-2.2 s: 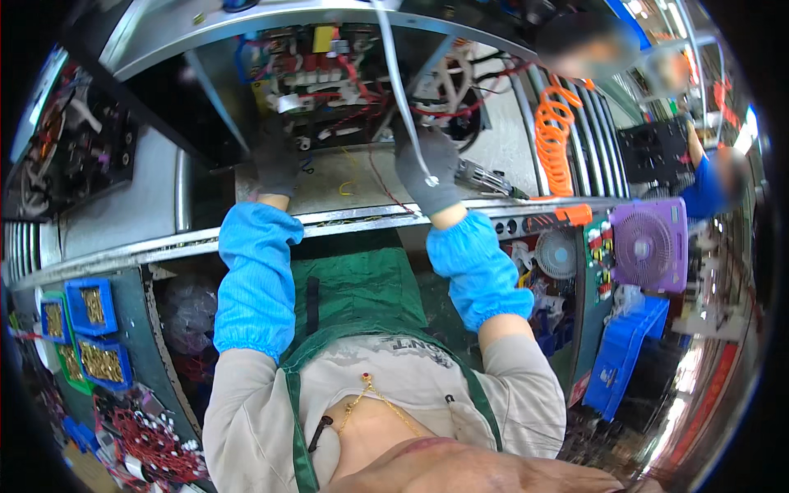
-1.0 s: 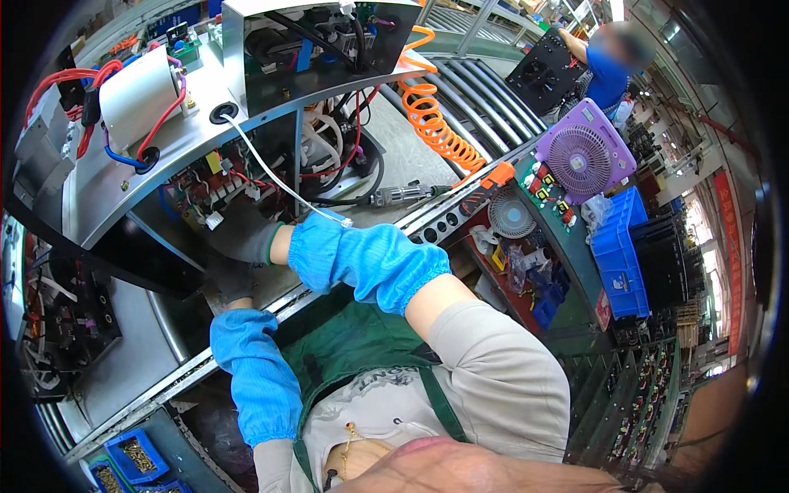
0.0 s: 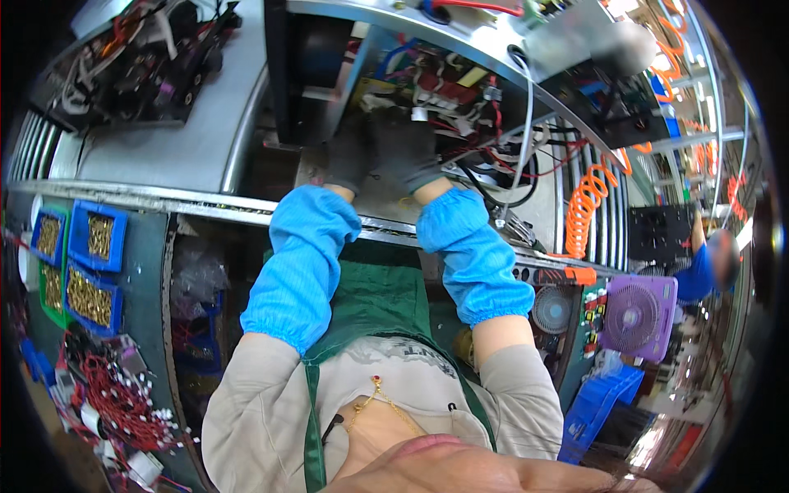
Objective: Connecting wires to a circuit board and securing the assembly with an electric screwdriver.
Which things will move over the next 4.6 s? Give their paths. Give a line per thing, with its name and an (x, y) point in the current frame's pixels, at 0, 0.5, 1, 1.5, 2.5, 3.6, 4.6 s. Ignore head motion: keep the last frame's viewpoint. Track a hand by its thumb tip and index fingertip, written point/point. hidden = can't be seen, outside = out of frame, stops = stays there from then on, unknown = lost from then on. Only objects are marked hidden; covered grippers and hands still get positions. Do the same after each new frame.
silver power screwdriver: (515, 230) (515, 230) (515, 230) (515, 230) (513, 224) (469, 308) (395, 227)
left hand: (370, 133)/(367, 115) (373, 133)/(368, 127) (374, 142)/(370, 131) (375, 139)/(372, 130) (352, 140)/(351, 127) (374, 133)/(366, 114) (352, 173)/(348, 164)
right hand: (376, 127)/(378, 118) (375, 121)/(387, 114) (375, 125)/(390, 115) (385, 123)/(393, 103) (501, 229)/(513, 214) (490, 326)/(470, 289) (403, 240)/(396, 200)

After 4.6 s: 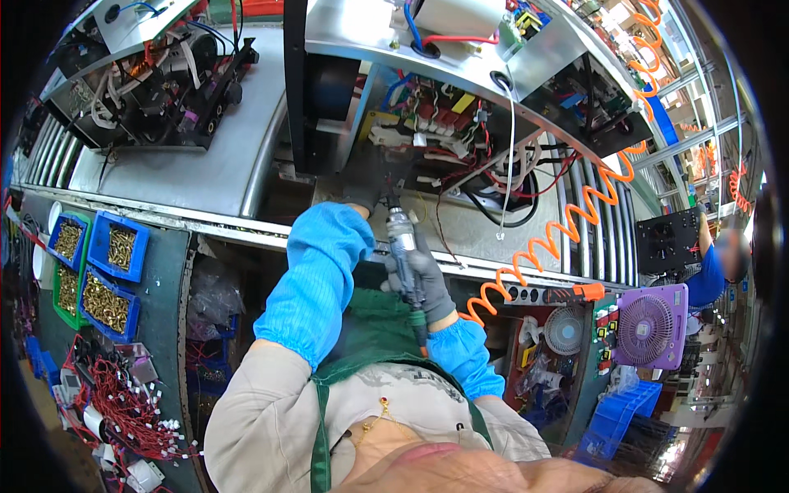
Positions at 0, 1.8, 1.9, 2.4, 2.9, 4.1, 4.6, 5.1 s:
silver power screwdriver: (403, 244) (390, 244) (389, 244) (397, 243) (397, 241) (499, 250) (521, 248) (521, 248)
dark wire bundle with connectors: (417, 182) (417, 182) (417, 182) (417, 182) (417, 182) (417, 182) (417, 182) (417, 167)
left hand: (363, 196)/(359, 189) (386, 145)/(374, 149) (386, 145)/(374, 149) (382, 153)/(381, 154) (369, 157)/(370, 144) (366, 180)/(370, 166) (418, 223)/(414, 231) (438, 208)/(433, 196)
right hand: (411, 255)/(404, 221) (391, 246)/(392, 213) (393, 245)/(392, 212) (401, 247)/(399, 213) (387, 250)/(399, 209) (491, 264)/(503, 246) (460, 204)/(464, 197) (451, 191)/(447, 189)

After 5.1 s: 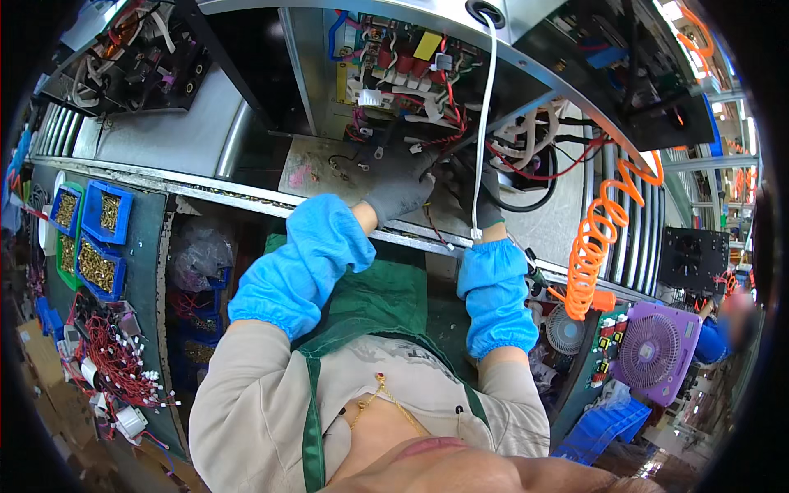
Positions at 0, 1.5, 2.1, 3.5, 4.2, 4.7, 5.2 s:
dark wire bundle with connectors: (380, 136) (388, 125) (396, 126) (393, 130) (392, 130) (394, 122) (387, 132)
left hand: (436, 179)/(433, 165) (402, 138)/(404, 121) (386, 134)/(386, 126) (389, 129)/(384, 124) (391, 122)/(385, 118) (391, 120)/(386, 116) (385, 123)/(379, 118)
right hand: (456, 161)/(453, 157) (441, 172)/(442, 170) (410, 141)/(409, 116) (405, 144)/(404, 130) (403, 147)/(407, 131) (397, 137)/(403, 129) (396, 168)/(403, 154)

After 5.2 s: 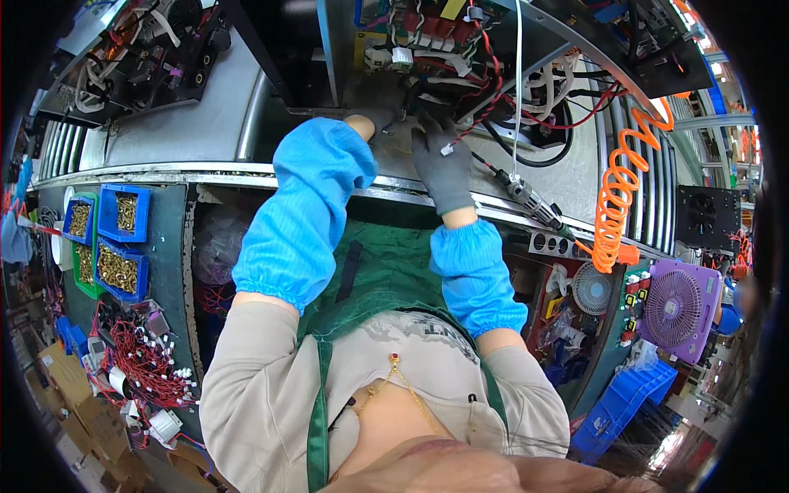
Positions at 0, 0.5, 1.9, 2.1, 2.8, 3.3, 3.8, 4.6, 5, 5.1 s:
dark wire bundle with connectors: (407, 101) (389, 110) (393, 97) (390, 94) (400, 98) stops
left hand: (405, 93)/(397, 89) (343, 138)/(340, 132) (383, 121)/(376, 102) (374, 129)/(365, 109) (395, 117)/(383, 95) (378, 126)/(375, 109) (386, 123)/(390, 90) (399, 114)/(387, 97) (397, 108)/(392, 90) (393, 110)/(391, 96)
right hand: (421, 133)/(426, 119) (385, 149)/(386, 146) (388, 101)/(392, 88) (399, 110)/(406, 91) (411, 114)/(412, 98) (413, 108)/(412, 93) (421, 107)/(422, 103) (412, 107)/(416, 103) (418, 107)/(422, 100) (419, 106)/(421, 101)

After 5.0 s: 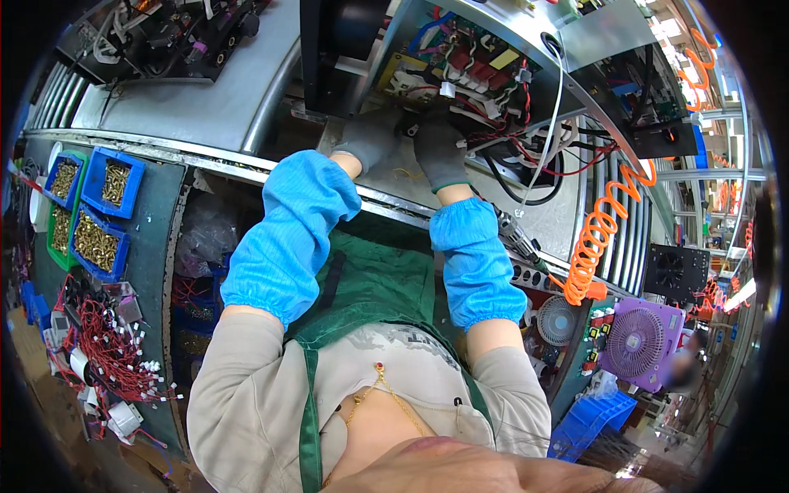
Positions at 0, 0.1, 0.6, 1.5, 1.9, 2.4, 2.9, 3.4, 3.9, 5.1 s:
left hand: (404, 131)/(400, 113) (400, 133)/(399, 119) (409, 135)/(408, 125) (387, 124)/(399, 106) (380, 138)/(381, 121) (393, 113)/(391, 100) (393, 123)/(401, 111) (392, 118)/(400, 107) (394, 126)/(400, 113) (401, 126)/(408, 115)
right hand: (421, 133)/(426, 127) (422, 132)/(425, 128) (417, 140)/(417, 145) (444, 192)/(446, 174) (421, 157)/(418, 121) (421, 164)/(421, 132) (416, 165)/(418, 148) (413, 139)/(413, 128) (410, 132)/(409, 124) (422, 115)/(425, 106)

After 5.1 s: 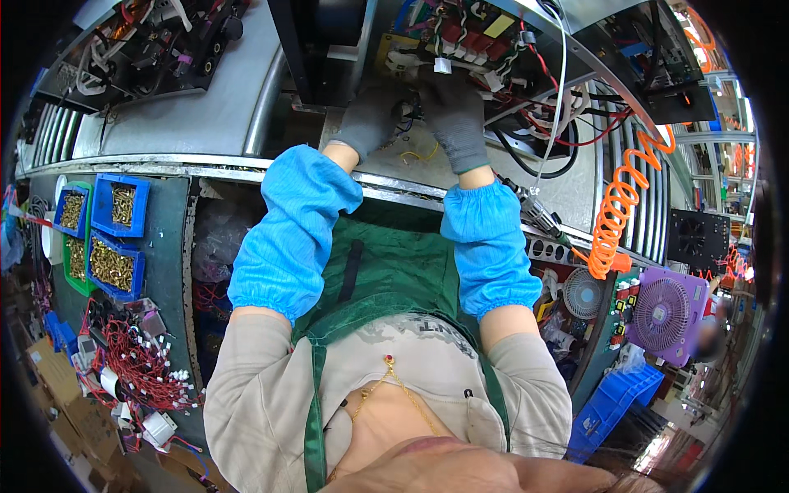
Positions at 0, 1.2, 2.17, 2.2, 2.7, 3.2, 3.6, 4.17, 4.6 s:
right hand: (422, 93)/(424, 84) (443, 120)/(442, 110) (427, 121)/(434, 112) (427, 116)/(432, 108) (417, 112)/(422, 103) (416, 120)/(418, 108) (419, 120)/(419, 109) (446, 107)/(441, 101) (432, 102)/(433, 94)

